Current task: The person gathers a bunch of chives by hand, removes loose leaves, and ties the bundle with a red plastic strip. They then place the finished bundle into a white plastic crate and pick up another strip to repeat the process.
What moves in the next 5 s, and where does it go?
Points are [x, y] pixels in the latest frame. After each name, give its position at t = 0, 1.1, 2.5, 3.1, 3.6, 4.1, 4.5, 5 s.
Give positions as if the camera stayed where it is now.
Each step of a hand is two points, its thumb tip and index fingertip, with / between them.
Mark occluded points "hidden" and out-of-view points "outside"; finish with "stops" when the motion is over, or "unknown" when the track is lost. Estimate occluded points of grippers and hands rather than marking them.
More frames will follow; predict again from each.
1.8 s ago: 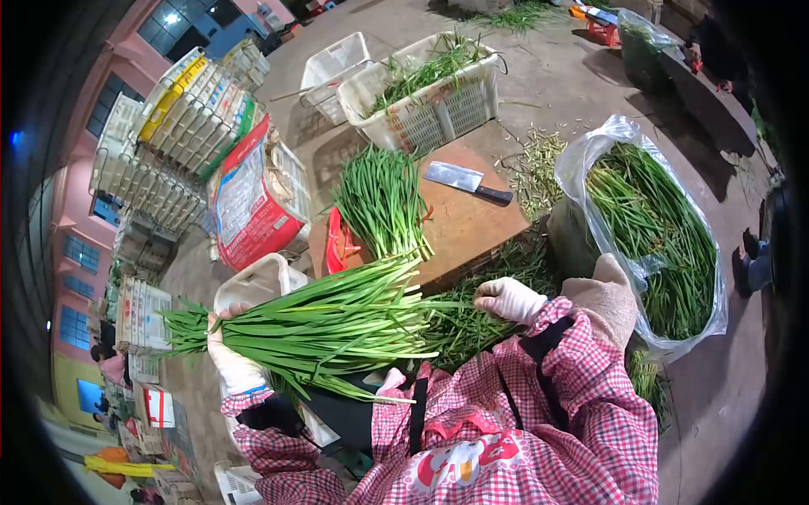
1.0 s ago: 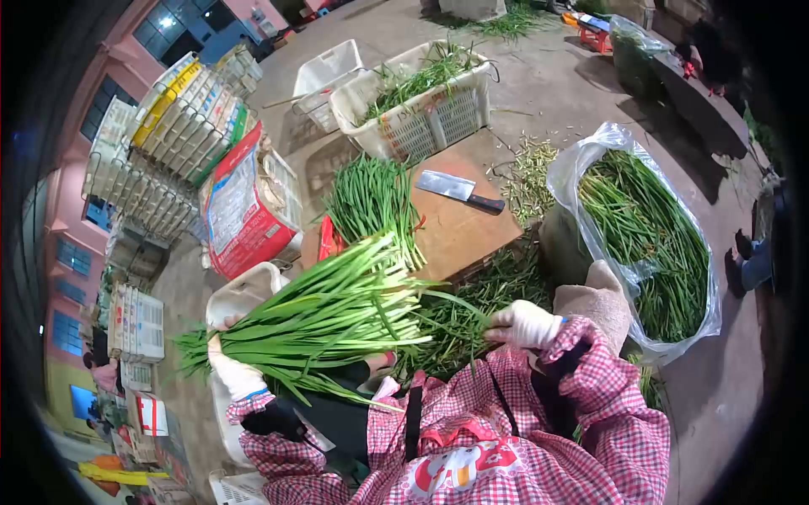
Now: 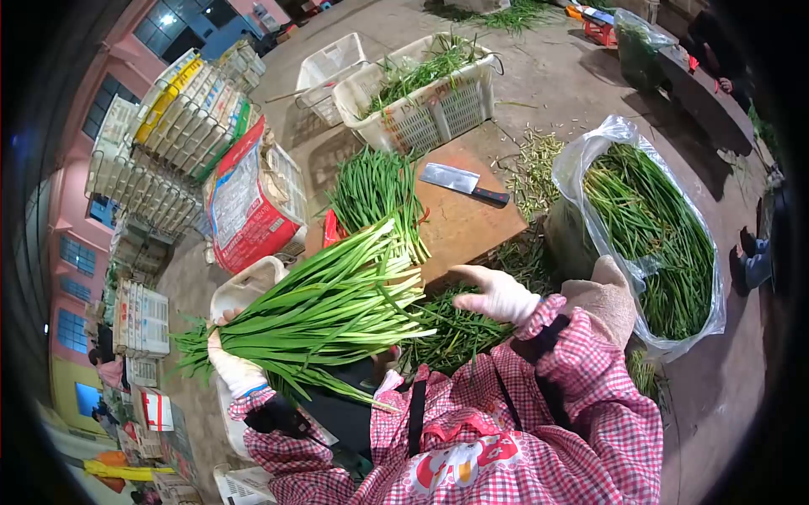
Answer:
bunch of green chives: [313, 318] [321, 302] [310, 296] [322, 314] [319, 319] [319, 323] [321, 325] [308, 331]
left hand: [212, 322]/[224, 321] [234, 342]/[238, 334] [224, 331]/[230, 317] [224, 333]/[239, 332] [217, 321]/[237, 319] [216, 320]/[232, 321] [221, 323]/[239, 325] [215, 335]/[233, 328]
right hand: [460, 306]/[454, 271] [476, 286]/[466, 275] [438, 271]/[432, 258] [418, 258]/[411, 273] [519, 362]/[520, 364] [449, 316]/[447, 274] [443, 319]/[432, 311] [532, 330]/[519, 310]

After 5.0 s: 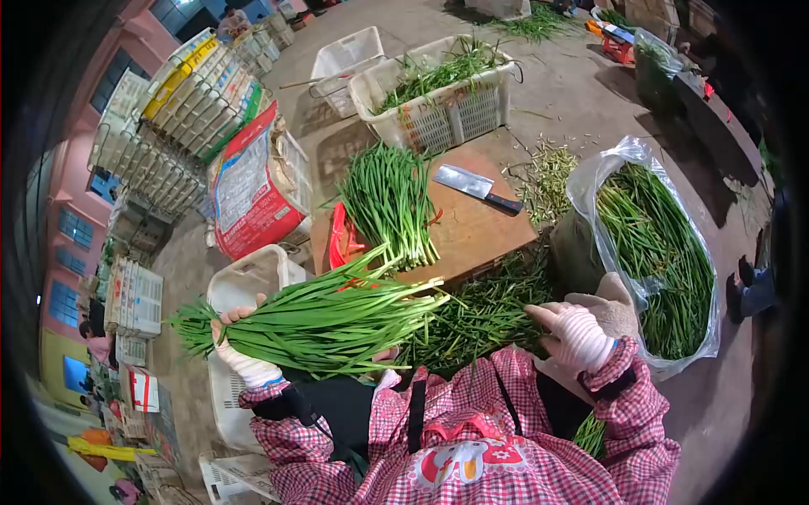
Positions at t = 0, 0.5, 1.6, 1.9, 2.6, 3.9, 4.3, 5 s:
bunch of green chives: [313, 326] [319, 334] [310, 324] [299, 332] [305, 337] [313, 345] stops
left hand: [216, 324]/[236, 318] [215, 327]/[237, 323] [207, 327]/[221, 328] [200, 331]/[212, 335] [200, 335]/[211, 339] [233, 334]/[244, 339] [207, 337]/[215, 338] [196, 346]/[208, 349]
right hand: [542, 340]/[531, 319] [450, 326]/[452, 302] [517, 382]/[513, 381] [486, 349]/[477, 324] [513, 358]/[515, 355] [425, 353]/[427, 349] [483, 395]/[472, 402] [416, 343]/[411, 320]

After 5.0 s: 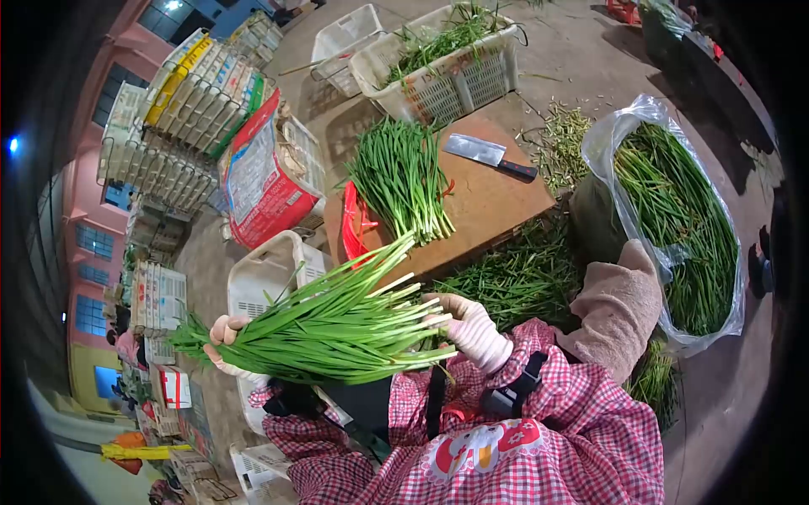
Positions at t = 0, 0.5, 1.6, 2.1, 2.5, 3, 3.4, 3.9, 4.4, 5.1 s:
bunch of green chives: [322, 331] [345, 320] [346, 361] [351, 360] [336, 356] [333, 353] [352, 328] [349, 290] [331, 271] [306, 252]
left hand: [208, 341]/[221, 343] [225, 335]/[240, 338] [213, 366]/[228, 367] [219, 377]/[233, 378] [206, 379]/[218, 377] [208, 359]/[222, 362] [232, 321]/[246, 322] [240, 318]/[255, 311] [225, 283]/[240, 280] [200, 288]/[212, 277]
right hand: [429, 323]/[424, 299] [451, 296]/[451, 282] [432, 298]/[426, 294] [486, 285]/[488, 282] [455, 332]/[444, 327] [511, 335]/[502, 355] [476, 336]/[466, 287] [527, 270]/[517, 269] [450, 272]/[444, 288] [446, 312]/[439, 294]

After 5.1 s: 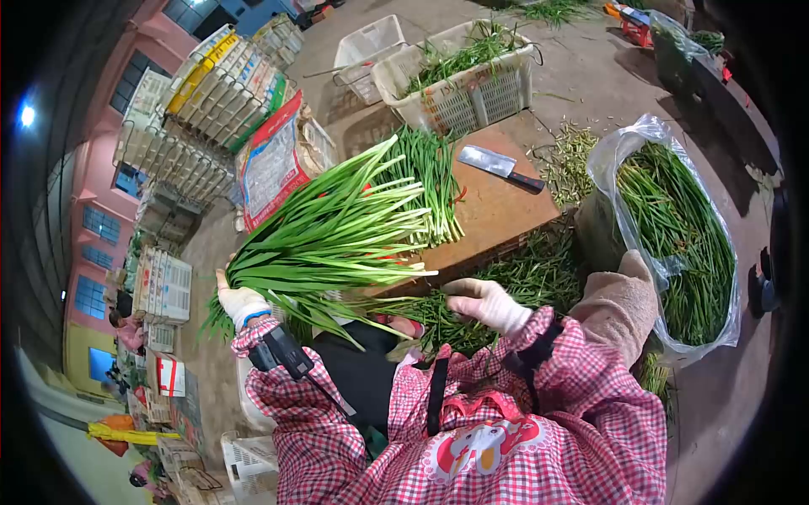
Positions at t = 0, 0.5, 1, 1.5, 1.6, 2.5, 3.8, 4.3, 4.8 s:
bunch of green chives: [322, 242] [330, 235] [340, 245] [348, 242] [336, 234] [332, 230] [343, 246] [340, 249] [349, 249]
left hand: [216, 267]/[229, 258] [225, 262]/[238, 253] [239, 249]/[250, 248] [252, 235]/[263, 236] [240, 234]/[251, 235] [218, 256]/[230, 249] [243, 278]/[253, 261] [234, 273]/[249, 259] [232, 274]/[248, 256]
right hand: [453, 303]/[447, 288] [444, 286]/[452, 267] [442, 296]/[444, 281] [518, 326]/[518, 314] [537, 335]/[534, 313] [482, 311]/[481, 276] [434, 305]/[422, 297] [505, 353]/[496, 348] [428, 289]/[423, 278]

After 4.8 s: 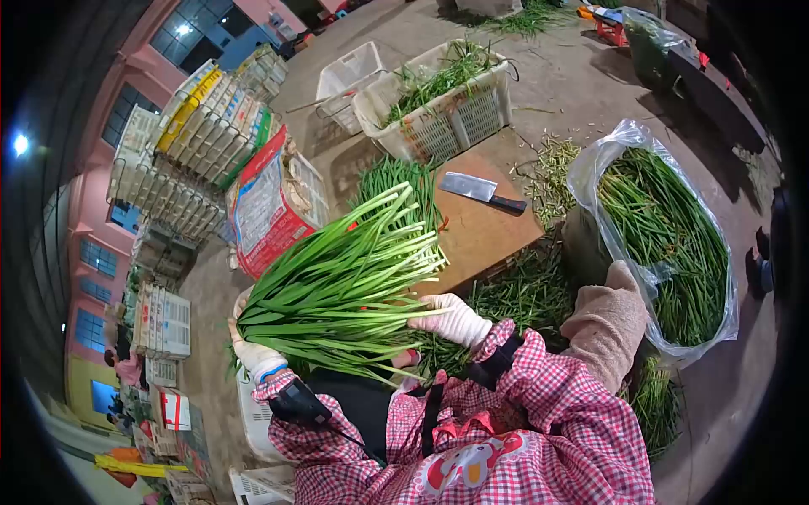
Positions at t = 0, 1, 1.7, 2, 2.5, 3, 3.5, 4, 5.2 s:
bunch of green chives: [335, 288] [329, 291] [332, 299] [340, 297] [325, 309] [338, 309] [340, 312] [331, 307] [334, 297]
left hand: [226, 317]/[240, 300] [233, 327]/[239, 306] [231, 322]/[238, 301] [237, 320]/[246, 298] [223, 315]/[234, 301] [234, 325]/[241, 308] [242, 317]/[254, 308] [248, 284]/[263, 281] [227, 286]/[240, 292]
right hand: [411, 324]/[407, 313] [482, 367]/[478, 366] [428, 333]/[420, 316] [412, 332]/[401, 322] [492, 353]/[489, 340] [430, 311]/[424, 291] [441, 297]/[437, 299] [433, 335]/[428, 319] [490, 350]/[488, 331]

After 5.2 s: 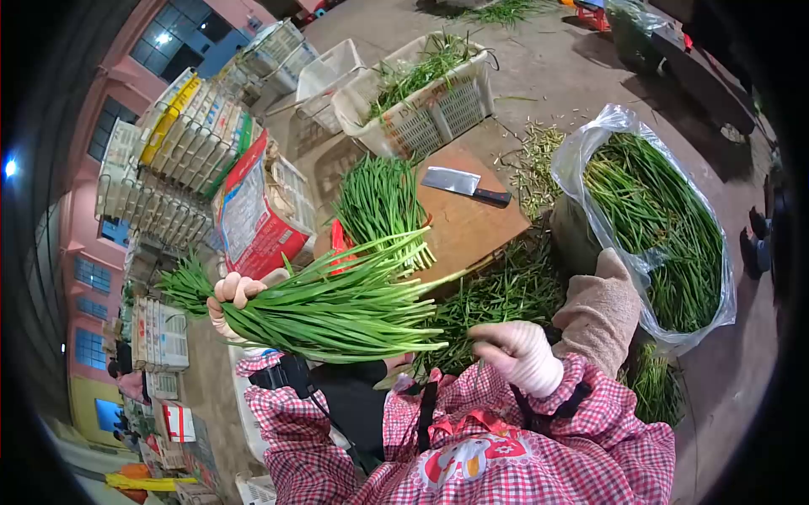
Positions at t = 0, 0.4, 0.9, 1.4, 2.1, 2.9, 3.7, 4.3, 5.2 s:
bunch of green chives: [316, 306] [310, 324] [312, 325] [292, 329] [301, 330] [406, 174] [490, 266] [450, 233] [460, 248]
left hand: [209, 301]/[224, 306] [201, 314]/[212, 316] [197, 317]/[207, 319] [178, 326]/[192, 327] [198, 313]/[212, 316] [435, 196]/[431, 185] [438, 325]/[459, 307] [439, 290]/[465, 290] [455, 308]/[464, 304]
right hand: [477, 352]/[474, 332] [466, 363]/[475, 303] [456, 363]/[455, 360] [462, 348]/[454, 322] [423, 371]/[418, 368] [396, 302]/[407, 226] [506, 223]/[484, 226] [475, 207]/[459, 226] [485, 309]/[487, 296]

